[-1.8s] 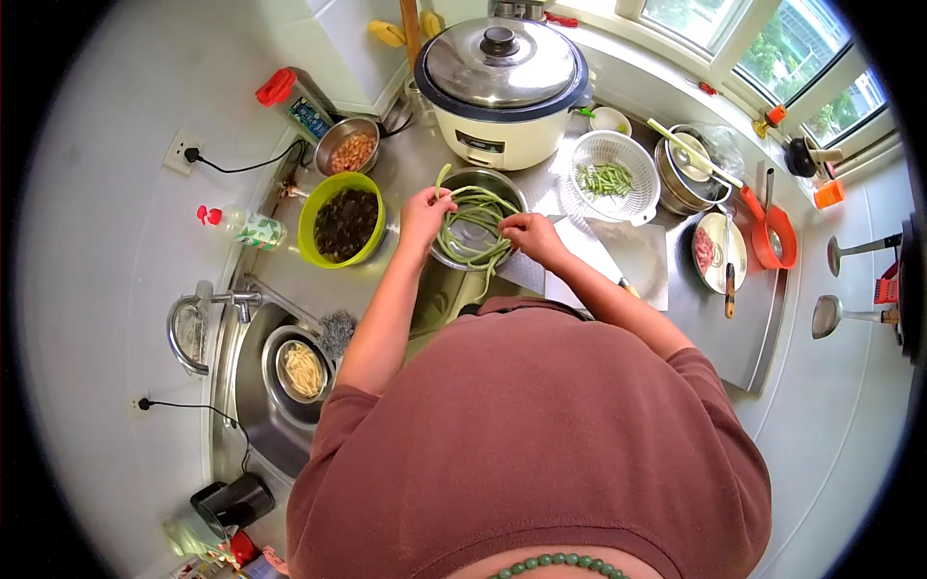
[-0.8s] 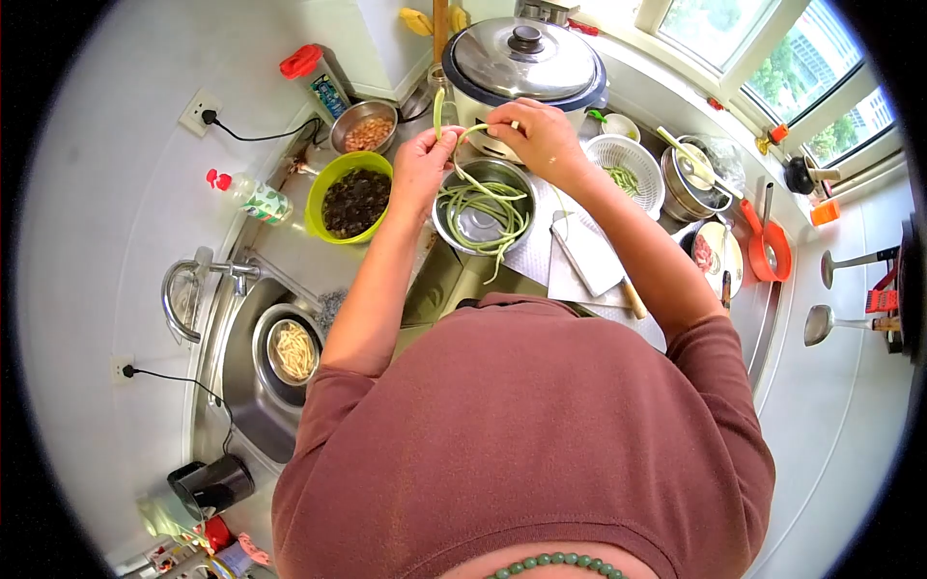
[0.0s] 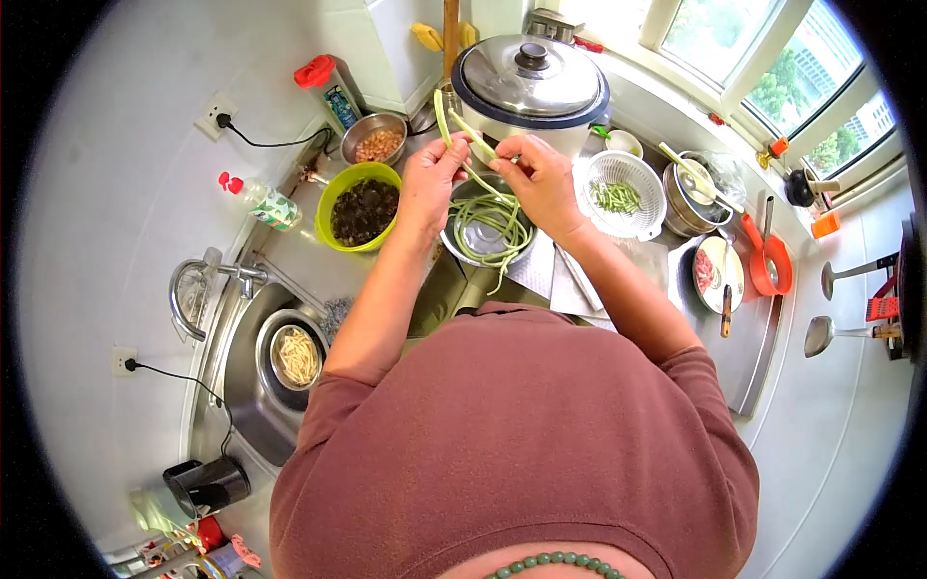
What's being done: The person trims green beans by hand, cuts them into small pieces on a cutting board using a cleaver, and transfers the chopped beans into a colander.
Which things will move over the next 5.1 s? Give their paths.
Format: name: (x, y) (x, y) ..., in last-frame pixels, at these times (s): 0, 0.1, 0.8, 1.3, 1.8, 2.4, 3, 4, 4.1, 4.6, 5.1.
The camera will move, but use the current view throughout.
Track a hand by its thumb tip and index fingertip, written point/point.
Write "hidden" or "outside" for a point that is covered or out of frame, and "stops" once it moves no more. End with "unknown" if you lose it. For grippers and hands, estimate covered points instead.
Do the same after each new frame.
bunch of long green beans: (472, 165) (475, 167) (480, 129) (478, 124) (447, 158) (460, 179) (471, 167) (529, 107) (572, 145) (582, 215) (598, 248)
cleaver with wooden handle: (585, 285) (585, 285) (585, 285) (585, 285) (585, 285) (585, 285) (585, 285) (585, 285) (585, 285) (585, 285) (621, 276)
left hand: (460, 140)/(475, 136) (464, 140)/(479, 138) (437, 81)/(456, 83) (403, 51)/(421, 54) (424, 127)/(440, 129) (447, 149)/(459, 155) (465, 142)/(472, 142) (531, 109)/(541, 117) (569, 144)/(567, 149) (582, 217)/(581, 216) (594, 252)/(597, 244)
right hand: (496, 165)/(503, 154) (492, 172)/(499, 160) (526, 201)/(527, 198) (511, 226)/(505, 217) (496, 198)/(501, 179) (478, 174)/(481, 169) (481, 138)/(487, 119) (467, 198)/(472, 181) (473, 201)/(472, 186) (549, 258)/(544, 249) (619, 299)/(625, 282)

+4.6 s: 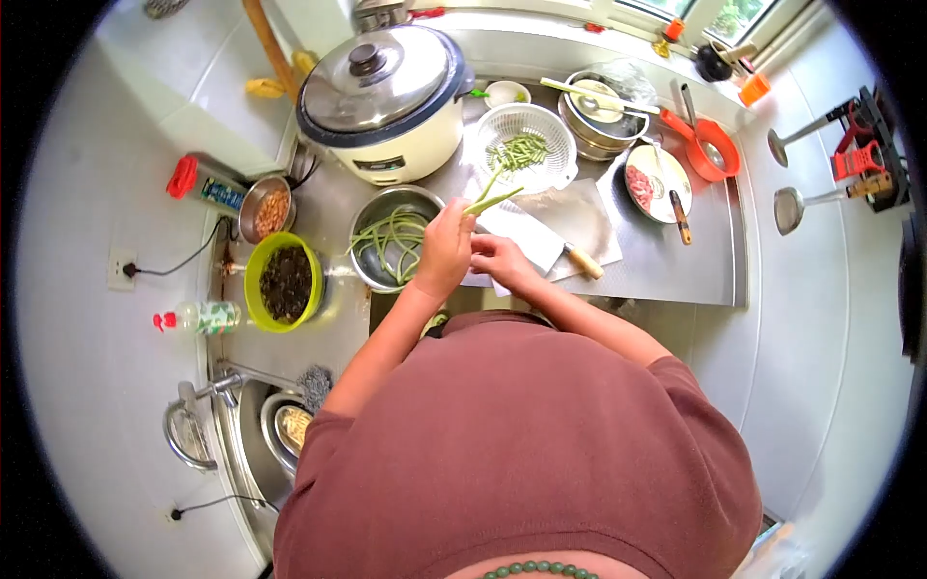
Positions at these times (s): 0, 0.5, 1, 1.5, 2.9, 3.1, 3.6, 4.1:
bunch of long green beans: (472, 211) (510, 228) (513, 218) (505, 240) (499, 239) (496, 241) (499, 238) (502, 237)
cleaver with wooden handle: (536, 239) (539, 245) (549, 244) (606, 239) (614, 225) (609, 232) (606, 240) (611, 226)
left hand: (472, 214)/(472, 211) (507, 234)/(508, 224) (509, 225)/(510, 216) (568, 230)/(567, 228) (555, 225)/(552, 221) stops
right hand: (467, 257)/(461, 248) (561, 255)/(561, 236) (568, 259)/(564, 247) (619, 277)/(618, 261) (616, 271)/(619, 247) (615, 280)/(617, 254) (611, 285)/(612, 260) (615, 276)/(613, 265)

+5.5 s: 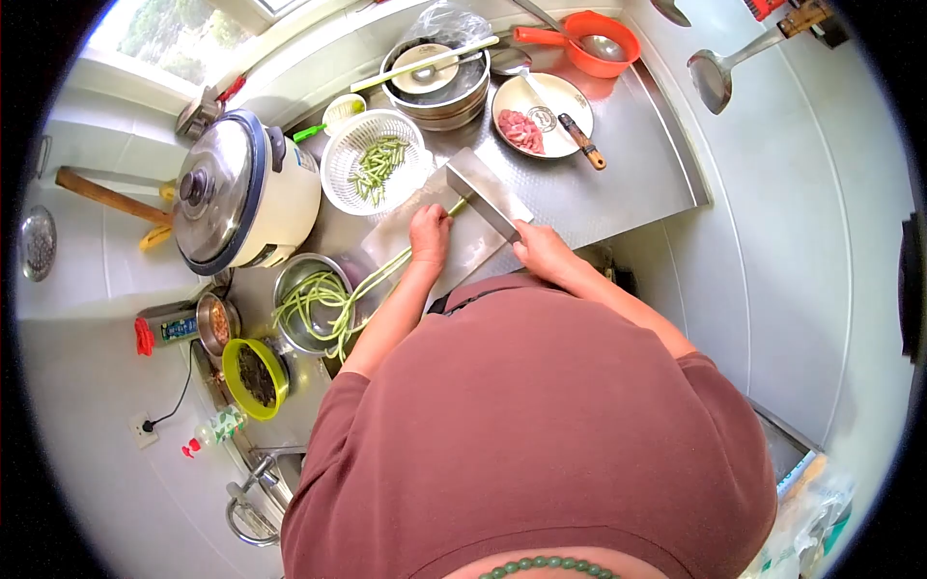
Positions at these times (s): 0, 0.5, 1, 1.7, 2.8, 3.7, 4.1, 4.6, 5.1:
cleaver with wooden handle: (488, 208) (492, 215) (486, 224) (472, 225) (490, 216) (490, 216) (487, 213) (476, 232) (469, 228)
left hand: (447, 220)/(442, 218) (454, 229)/(445, 212) (448, 239)/(441, 229) (441, 237)/(442, 230) (445, 233)/(446, 229) (433, 246)/(429, 237) (435, 244)/(431, 239) stops
right hand: (519, 244)/(514, 228) (528, 253)/(519, 230) (520, 260)/(512, 240) (519, 265)/(514, 253) (524, 248)/(518, 230) (525, 249)/(518, 232) (522, 251)/(517, 231) (515, 262)/(505, 244) (514, 261)/(506, 246)

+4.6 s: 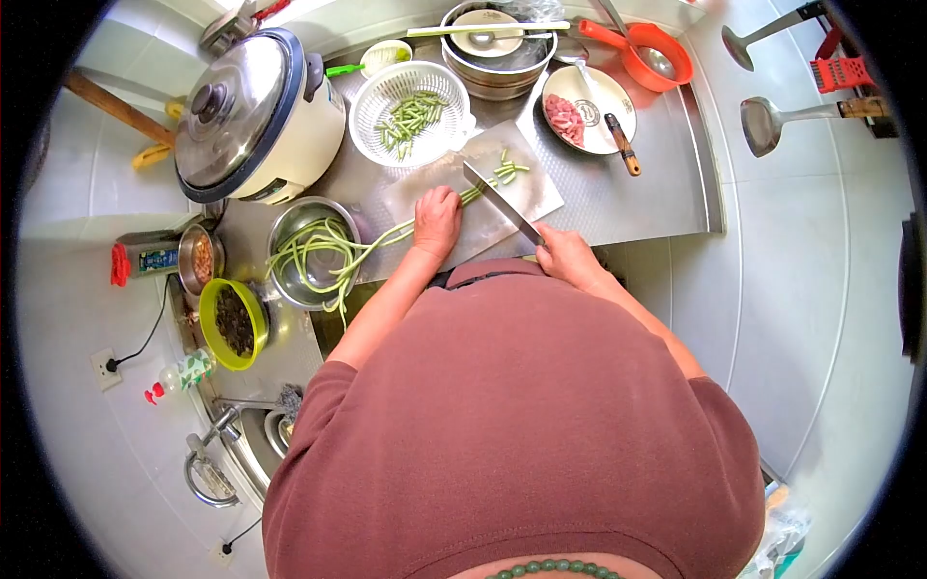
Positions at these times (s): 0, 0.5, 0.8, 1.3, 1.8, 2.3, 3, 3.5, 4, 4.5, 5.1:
right hand: (541, 247)/(533, 227) (539, 246)/(533, 229) (538, 236)/(534, 224) (543, 230)/(539, 217) (549, 233)/(545, 219) (547, 236)/(544, 219) (537, 254)/(532, 237) (538, 256)/(534, 242) (538, 245)/(534, 237) (549, 238)/(546, 223) (556, 241)/(554, 227)

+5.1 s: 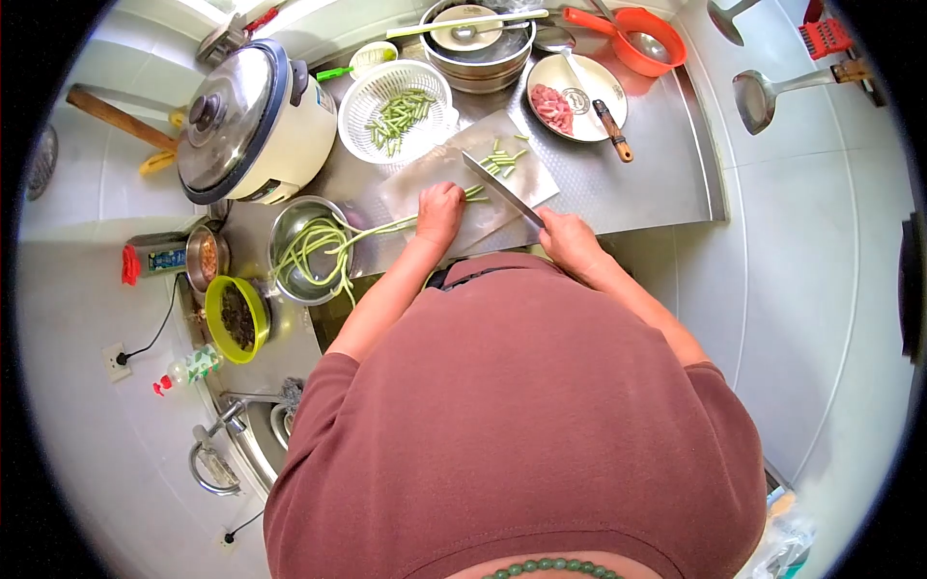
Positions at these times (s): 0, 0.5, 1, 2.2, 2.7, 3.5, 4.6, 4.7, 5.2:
bunch of long green beans: (404, 224) (405, 219) (405, 220) (436, 208) stops
cleaver with wooden handle: (508, 194) (507, 192) (501, 204) (494, 200) (493, 198) (495, 197) (485, 206) stops
left hand: (461, 200)/(461, 200) (463, 195)/(463, 194) (464, 194)/(462, 192) (434, 217)/(433, 216) (434, 215)/(433, 216) (433, 215)/(435, 207) stops
right hand: (543, 231)/(542, 217) (541, 233)/(539, 217) (535, 240)/(534, 226) (532, 236)/(531, 227) (531, 236)/(533, 229) (531, 235)/(534, 229) (524, 241)/(524, 231) stops

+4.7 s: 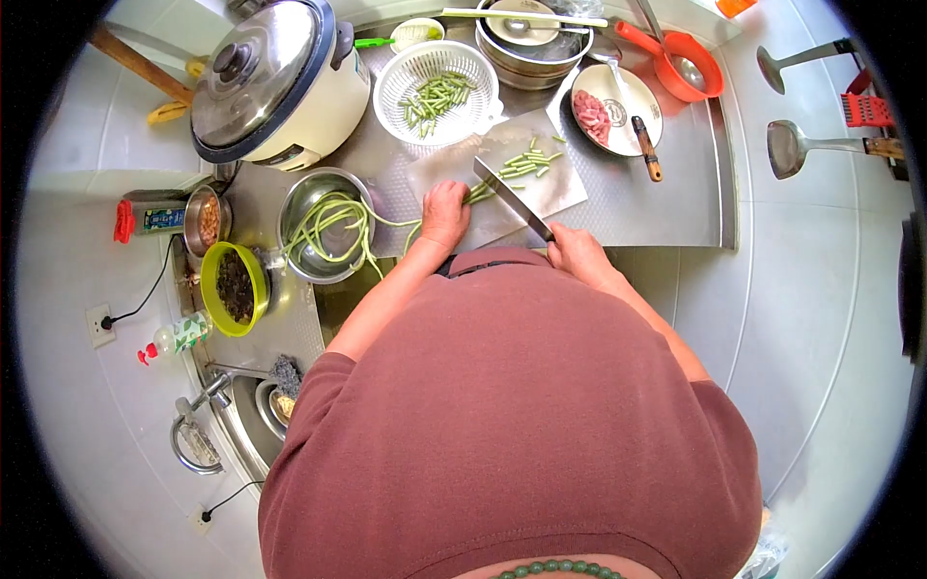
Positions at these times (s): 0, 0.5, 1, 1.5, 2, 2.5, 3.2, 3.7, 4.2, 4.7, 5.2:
cleaver with wooden handle: (519, 204) (515, 200) (512, 197) (519, 190) (519, 189) (523, 185) (511, 195) (507, 193) (499, 186) stops
right hand: (553, 245)/(553, 234) (552, 242)/(555, 236) (548, 233)/(551, 227) (554, 223)/(556, 218) (553, 226)/(555, 218) (556, 230)/(555, 217) (546, 234)/(547, 226) (545, 227)/(547, 224) (535, 222)/(537, 218) stops

